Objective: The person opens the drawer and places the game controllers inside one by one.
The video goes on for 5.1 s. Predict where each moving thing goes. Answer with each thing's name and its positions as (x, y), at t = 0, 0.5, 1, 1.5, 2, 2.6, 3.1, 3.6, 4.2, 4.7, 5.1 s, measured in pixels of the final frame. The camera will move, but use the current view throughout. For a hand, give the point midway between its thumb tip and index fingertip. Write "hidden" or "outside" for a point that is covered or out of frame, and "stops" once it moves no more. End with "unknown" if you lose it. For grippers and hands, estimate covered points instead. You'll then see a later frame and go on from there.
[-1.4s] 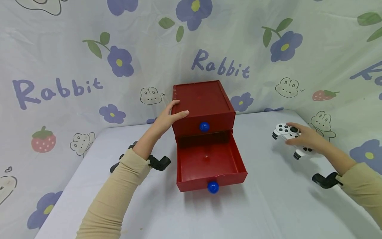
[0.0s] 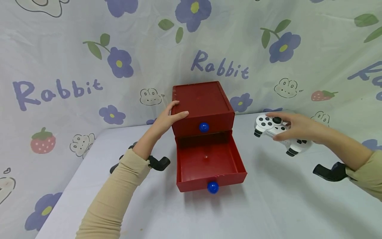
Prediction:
white game controller: (282, 133) (269, 137) (249, 139) (235, 142) (226, 147) (212, 152) (207, 157) stops
right hand: (264, 128) (251, 133) (231, 136) (218, 141) (208, 146) (196, 153) (192, 159) (192, 163) (194, 158) (204, 152) (214, 170)

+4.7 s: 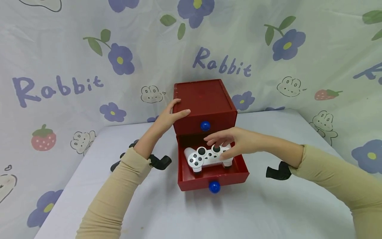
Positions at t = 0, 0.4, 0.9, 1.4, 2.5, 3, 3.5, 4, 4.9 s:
red drawer with blue knob: (211, 166) (211, 166) (211, 166) (211, 166) (208, 155) (207, 147) (206, 144) stops
right hand: (206, 151) (216, 170) (210, 194) (204, 193) (199, 172) (199, 158) (198, 150) (197, 145) (198, 145)

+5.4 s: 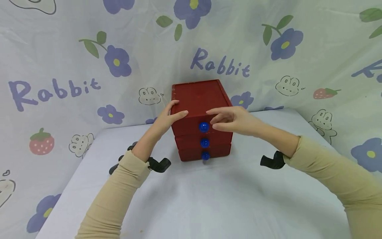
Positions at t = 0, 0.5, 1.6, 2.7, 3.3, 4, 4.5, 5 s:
red drawer with blue knob: (204, 125) (204, 125) (204, 125) (204, 125) (203, 126) (204, 127) (205, 130) (205, 133)
left hand: (176, 105) (176, 106) (174, 105) (192, 128) (201, 128) (202, 130) (203, 138) (204, 144)
right hand: (204, 120) (212, 95) (211, 102) stops

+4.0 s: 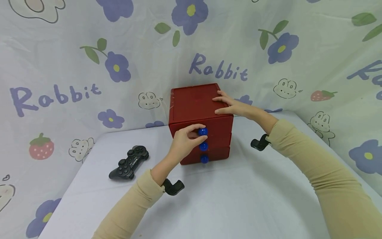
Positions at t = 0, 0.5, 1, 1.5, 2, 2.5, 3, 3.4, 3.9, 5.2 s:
red drawer with blue knob: (202, 129) (203, 132) (203, 135) (205, 137) (205, 140) (206, 141) (207, 145) (208, 148) (209, 151) (209, 151)
left hand: (200, 132) (201, 140) (202, 146) (202, 152) (203, 156) (204, 162) (205, 170) (207, 175) (208, 181) (117, 134)

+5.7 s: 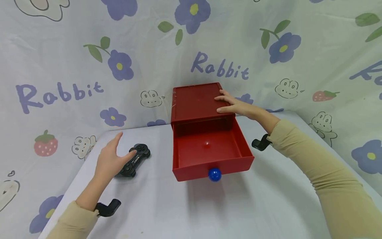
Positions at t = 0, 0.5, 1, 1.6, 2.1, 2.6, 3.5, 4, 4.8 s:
black game controller: (133, 161) (132, 160) (133, 160) (131, 155) (127, 145) (124, 132) (114, 111) (126, 101) (161, 103)
left hand: (121, 142) (127, 158) (126, 157) (124, 151) (120, 142) (116, 127) (108, 103) (121, 92) (158, 96)

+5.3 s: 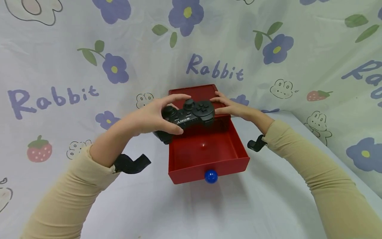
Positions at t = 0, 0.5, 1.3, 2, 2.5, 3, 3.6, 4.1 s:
black game controller: (184, 119) (197, 132) (205, 141) (206, 145) stops
left hand: (179, 114) (192, 129) (202, 139) (204, 143) (205, 143) (203, 138) (199, 143) (209, 192)

